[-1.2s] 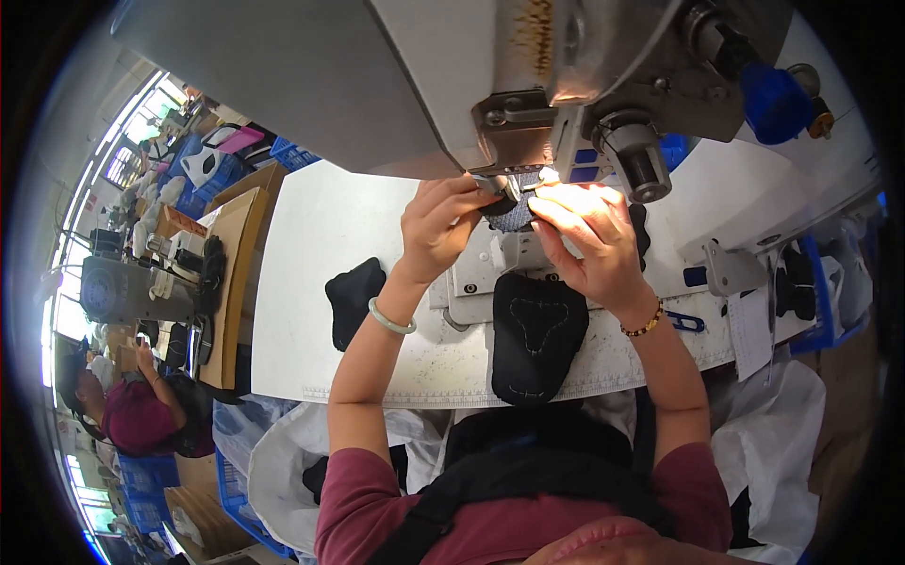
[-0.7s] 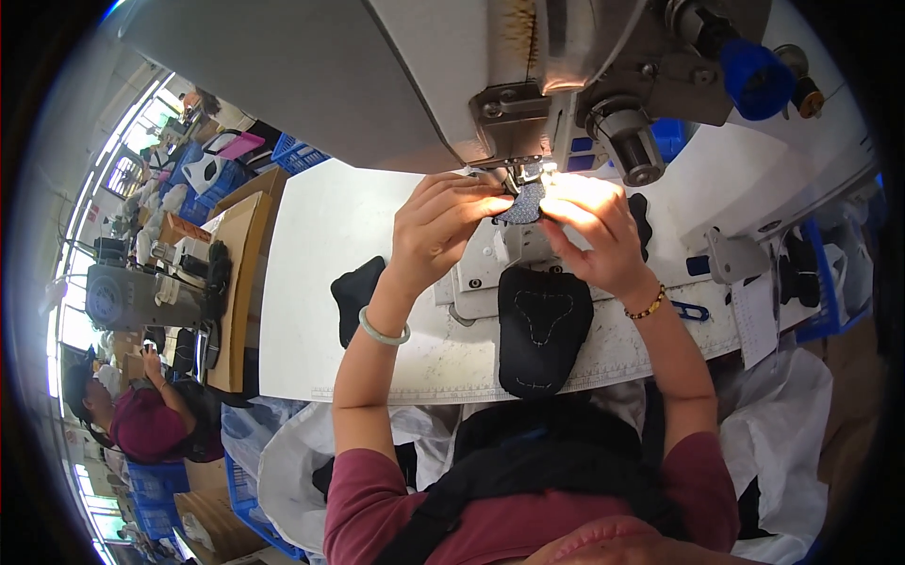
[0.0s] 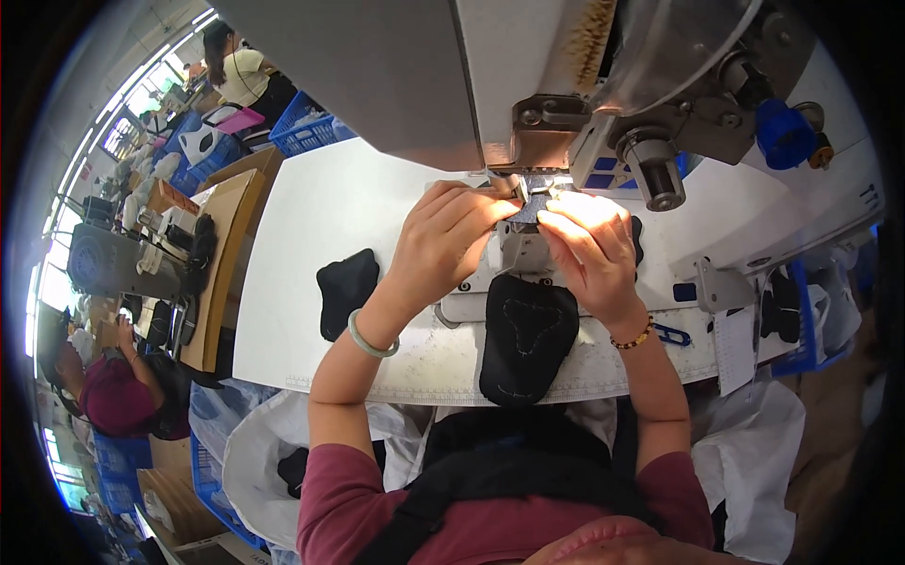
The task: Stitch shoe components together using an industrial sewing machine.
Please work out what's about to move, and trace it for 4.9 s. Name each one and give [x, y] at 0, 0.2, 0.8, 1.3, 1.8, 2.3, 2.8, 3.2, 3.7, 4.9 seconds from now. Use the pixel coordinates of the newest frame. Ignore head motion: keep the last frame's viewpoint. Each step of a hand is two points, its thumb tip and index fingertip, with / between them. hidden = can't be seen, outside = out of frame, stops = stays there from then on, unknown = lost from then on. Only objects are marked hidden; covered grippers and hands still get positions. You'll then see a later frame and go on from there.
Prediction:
black mesh fabric shoe piece: [527, 209] [530, 211] [519, 249] [518, 245] [521, 234] [518, 221] [504, 207] [486, 213] [481, 216] [493, 233]
left hand: [489, 225]/[509, 207] [492, 228]/[510, 210] [484, 248]/[516, 220] [497, 265]/[526, 226] [497, 244]/[521, 217] [497, 219]/[508, 202] [459, 189]/[464, 165] [476, 173]/[500, 178] [487, 190]/[501, 176] [491, 206]/[501, 187]
right hand: [544, 237]/[545, 219] [547, 234]/[549, 215] [549, 246]/[553, 230] [551, 269]/[551, 256] [554, 253]/[548, 240] [548, 243]/[540, 222] [540, 230]/[541, 210] [541, 235]/[540, 212] [522, 255]/[511, 234] [526, 263]/[509, 239]

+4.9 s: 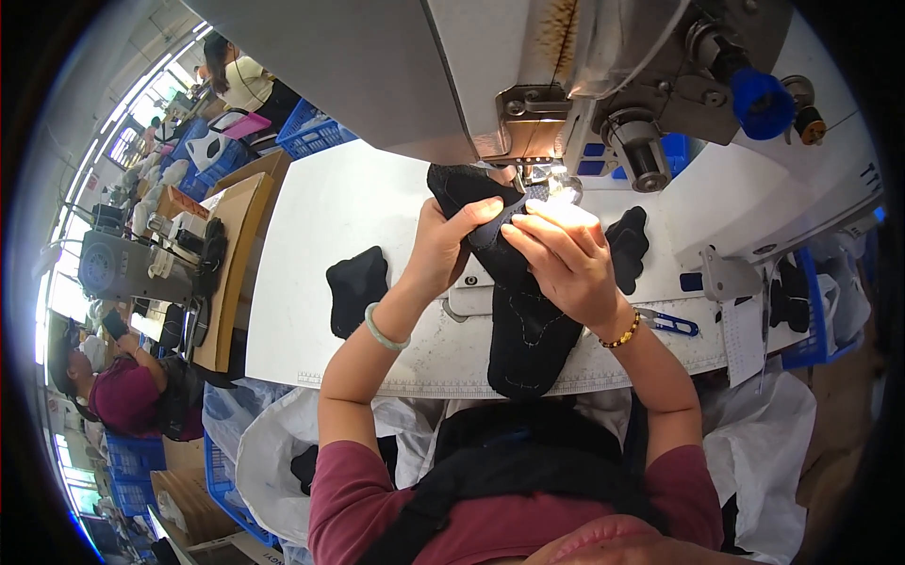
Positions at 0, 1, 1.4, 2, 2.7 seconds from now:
black mesh fabric shoe piece: [493, 226] [528, 239] [529, 235] [513, 228] [516, 226]
left hand: [491, 200]/[501, 181] [521, 225]/[526, 217] [524, 222]/[526, 214] [501, 200]/[502, 185] [505, 202]/[506, 185]
right hand: [528, 255]/[510, 231] [566, 248]/[565, 228] [569, 248]/[566, 225] [569, 245]/[548, 225] [573, 240]/[548, 221]

